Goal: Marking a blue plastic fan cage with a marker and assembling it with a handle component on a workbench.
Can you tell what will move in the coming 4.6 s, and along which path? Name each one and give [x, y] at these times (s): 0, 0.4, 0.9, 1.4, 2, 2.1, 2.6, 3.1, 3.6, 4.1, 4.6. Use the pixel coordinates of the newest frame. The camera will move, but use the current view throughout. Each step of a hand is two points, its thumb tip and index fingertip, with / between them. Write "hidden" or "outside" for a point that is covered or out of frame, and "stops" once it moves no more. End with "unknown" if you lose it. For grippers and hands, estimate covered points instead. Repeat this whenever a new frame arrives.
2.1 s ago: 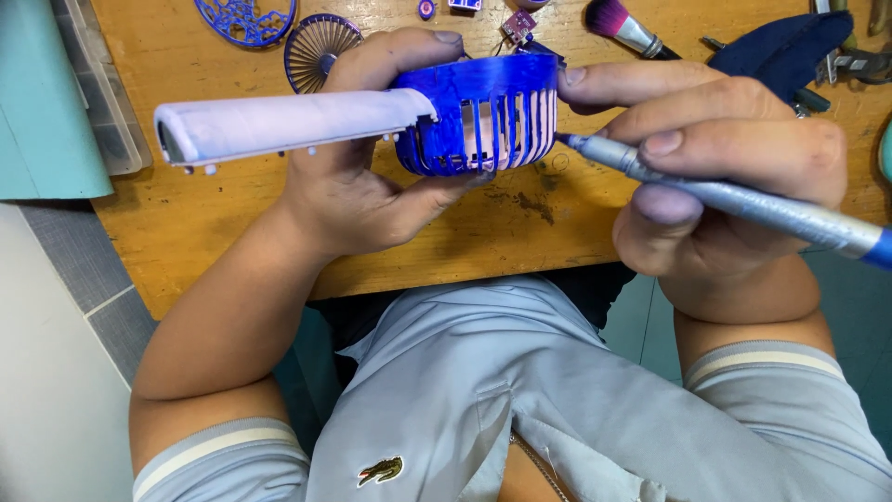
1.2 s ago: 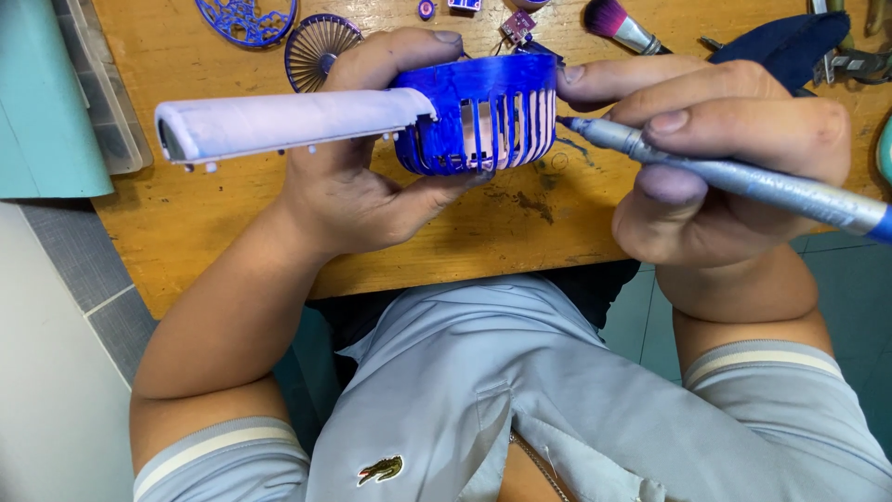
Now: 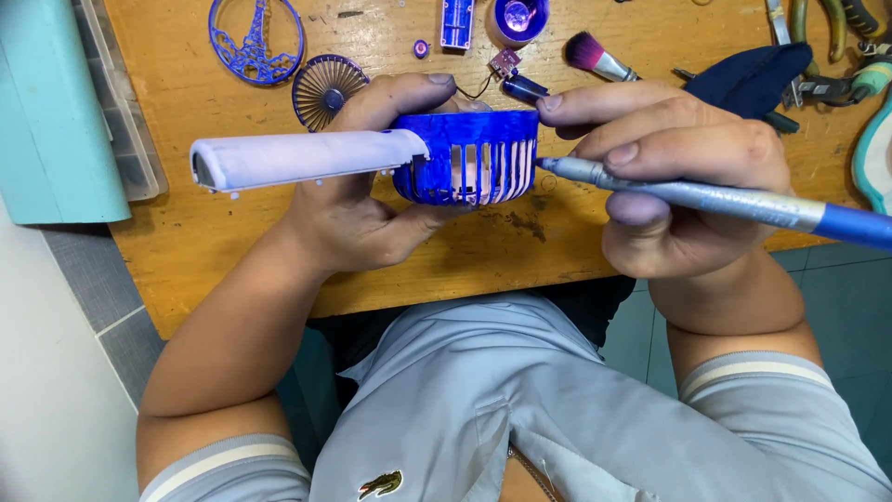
blue fan cage with lavender handle: [400, 148] [403, 148] [408, 150] [417, 148] [417, 148] [418, 148] [410, 138] [411, 136] [415, 137] [406, 126] [407, 124]
silver and blue marker: [732, 202] [723, 221] [723, 199] [721, 195] [712, 176] [714, 190] [704, 193] [699, 187] [696, 217] [677, 235] [670, 236]
left hand: [463, 200]/[430, 87] [466, 202]/[436, 90] [464, 202]/[437, 99] [475, 196]/[444, 84] [471, 190]/[442, 83] [475, 194]/[443, 85] [477, 183]/[430, 72] [477, 186]/[428, 74] [480, 184]/[433, 79] [480, 180]/[422, 107] [480, 181]/[418, 113]
right hand: [624, 204]/[608, 160] [611, 206]/[616, 161] [625, 197]/[621, 151] [614, 194]/[617, 156] [633, 178]/[640, 136] [619, 192]/[617, 156] [628, 196]/[631, 151] [628, 188]/[639, 144] [607, 203]/[608, 168] [593, 223]/[604, 181] [589, 224]/[610, 184]

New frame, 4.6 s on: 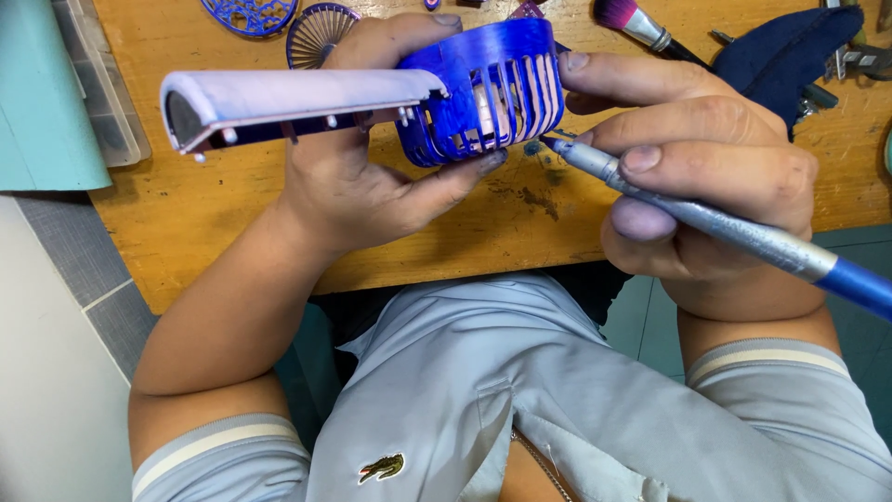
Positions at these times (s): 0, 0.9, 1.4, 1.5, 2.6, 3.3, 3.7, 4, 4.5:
blue fan cage with lavender handle: [415, 88] [422, 93] [426, 95] [424, 98] [431, 118] [443, 140] stops
silver and blue marker: [725, 227] [718, 243] [720, 238] [726, 229] [740, 205] [753, 166] [753, 159] [753, 164] [757, 182]
left hand: [495, 155]/[430, 74] [503, 153]/[441, 69] [505, 147]/[443, 55] [504, 148]/[442, 56] [501, 151]/[453, 48] [491, 177]/[465, 60] [490, 181]/[460, 99] [494, 177]/[464, 98] [486, 183]/[460, 82]
right hand: [627, 210]/[654, 164] [610, 221]/[618, 176] [613, 195]/[630, 157] [618, 199]/[636, 158] [641, 186]/[664, 140] [678, 164]/[681, 123] [665, 156]/[683, 113] [660, 156]/[676, 109] [650, 162]/[650, 112]

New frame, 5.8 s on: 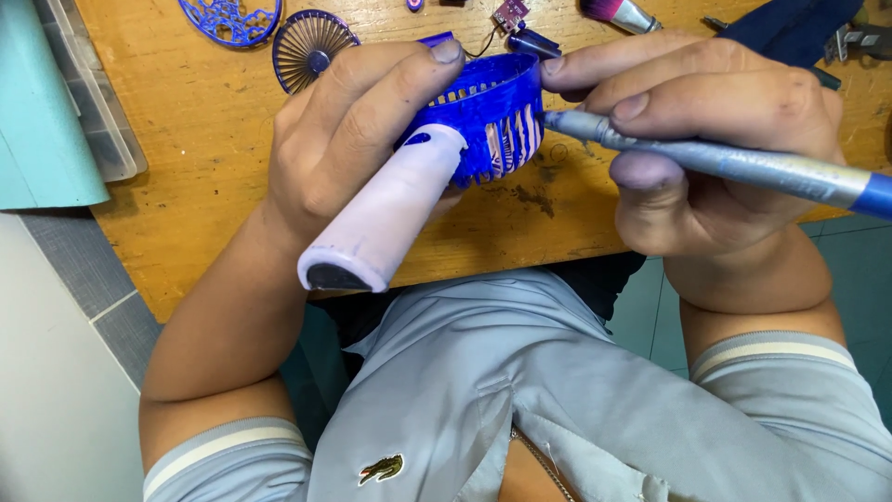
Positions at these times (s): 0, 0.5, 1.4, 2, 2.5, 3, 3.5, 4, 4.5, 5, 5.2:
blue fan cage with lavender handle: [431, 153] [422, 146] [420, 139] [436, 151] [402, 108] [407, 110] [403, 101] [400, 93] stops
silver and blue marker: [739, 162] [735, 170] [730, 163] [765, 199] [750, 193] [703, 215] [683, 225] [633, 243] [629, 243] [677, 250] [636, 245]
left hand: [462, 169]/[434, 52] [465, 177]/[430, 75] [469, 158]/[430, 57] [476, 177]/[446, 73] [476, 138]/[409, 47] [477, 137]/[419, 75] [479, 134]/[414, 82] [476, 133]/[403, 79] [475, 130]/[413, 74] [477, 129]/[405, 49] [478, 131]/[409, 55]
right hand: [632, 154]/[628, 110] [627, 163]/[618, 125] [644, 165]/[651, 112] [640, 189]/[636, 141] [634, 177]/[651, 119] [589, 189]/[602, 145] [573, 197]/[588, 155] [546, 208]/[567, 164] [546, 203]/[561, 165] [583, 211]/[603, 173] [545, 214]/[564, 168]

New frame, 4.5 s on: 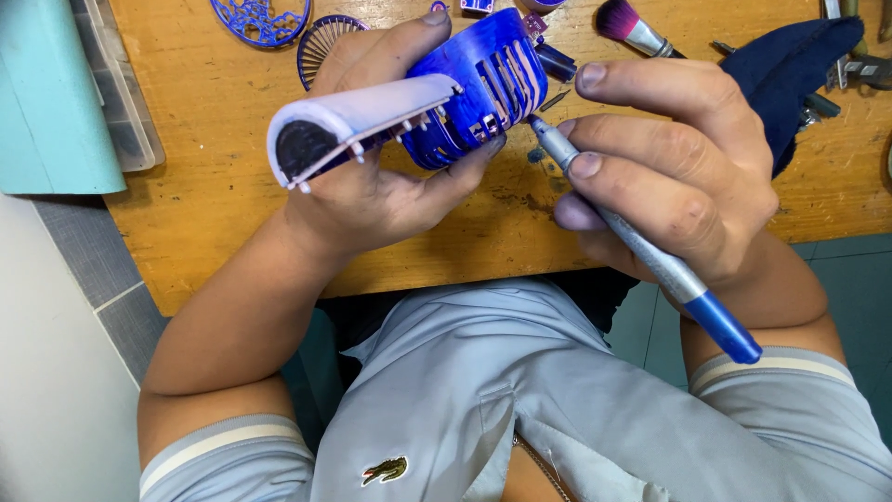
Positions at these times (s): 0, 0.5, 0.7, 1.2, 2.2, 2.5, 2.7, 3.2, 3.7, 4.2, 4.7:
blue fan cage with lavender handle: [428, 93] [429, 91] [432, 92] [438, 98] [445, 122] [454, 138] [457, 147] [464, 163] [476, 171] stops
silver and blue marker: [645, 245] [694, 251] [652, 248] [652, 243] [709, 236] [715, 216] [722, 208] [736, 205] [737, 188] stops
left hand: [496, 136]/[442, 78] [497, 135]/[437, 55] [498, 136]/[440, 60] [502, 134]/[452, 87] [493, 144]/[462, 90] [494, 149]/[458, 54] [492, 148]/[465, 57] [472, 125]/[477, 75] [480, 136]/[491, 86] [483, 142]/[494, 86] [480, 135]/[489, 80]
right hand: [567, 205]/[582, 170] [605, 213]/[624, 177] [565, 216]/[586, 172] [576, 208]/[587, 169] [604, 195]/[618, 168] [620, 189]/[631, 159] [629, 183]/[637, 158] [643, 178]/[644, 155] [650, 175]/[648, 142] [643, 179]/[644, 147] [669, 177]/[659, 148]

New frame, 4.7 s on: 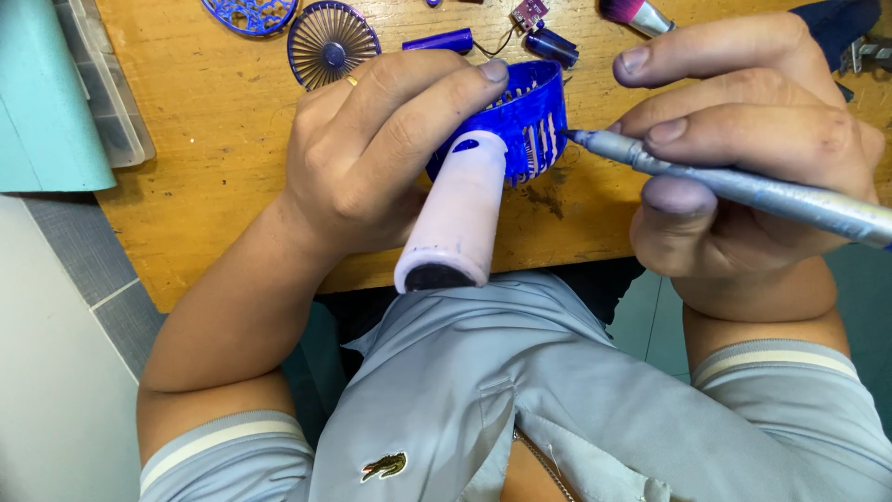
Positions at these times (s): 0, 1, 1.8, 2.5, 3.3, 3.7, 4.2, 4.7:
blue fan cage with lavender handle: [472, 163] [487, 170] [484, 162] [475, 150] [460, 119] [452, 104] [449, 95] [451, 93]
silver and blue marker: [753, 191] [731, 211] [731, 210] [725, 229] [712, 250] [674, 252] [661, 249] [664, 250]
left hand: [477, 128]/[486, 69] [500, 162]/[502, 77] [503, 147]/[491, 70] [494, 138]/[480, 56] [486, 126]/[457, 37] [500, 118]/[453, 32] stops
right hand: [679, 172]/[667, 140] [637, 182]/[645, 144] [639, 183]/[641, 148] [622, 195]/[633, 159] [605, 201]/[619, 165] [581, 212]/[596, 167] [568, 214]/[580, 167] [567, 210]/[581, 166]

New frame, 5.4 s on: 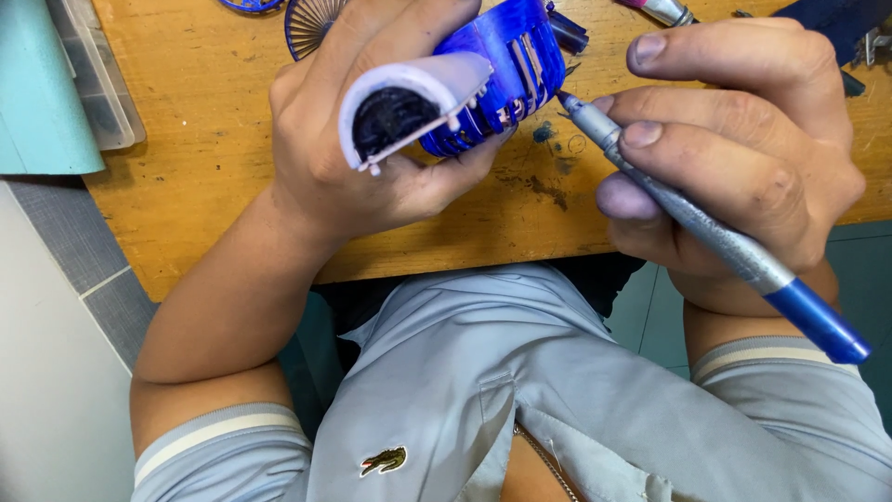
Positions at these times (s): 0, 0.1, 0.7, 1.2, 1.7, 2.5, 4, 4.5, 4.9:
blue fan cage with lavender handle: [457, 75] [460, 79] [475, 81] [468, 64] [472, 76] [495, 130] [513, 139] stops
silver and blue marker: [714, 233] [712, 238] [687, 249] [667, 247] [712, 248] [739, 222] [759, 224] [748, 230] [738, 226]
left hand: [510, 100]/[477, 44] [506, 99]/[464, 12] [502, 120]/[466, 11] [503, 92]/[469, 6] [506, 109]/[467, 4] [509, 118]/[496, 30] [503, 185]/[519, 40] [509, 178]/[510, 45] [511, 181]/[511, 45]
right hand: [615, 186]/[638, 139] [613, 193]/[629, 150] [588, 210]/[609, 163] [579, 203]/[592, 158] [614, 201]/[637, 160] [642, 197]/[660, 150] [625, 181]/[636, 134] [619, 187]/[637, 136] [617, 185]/[630, 134]

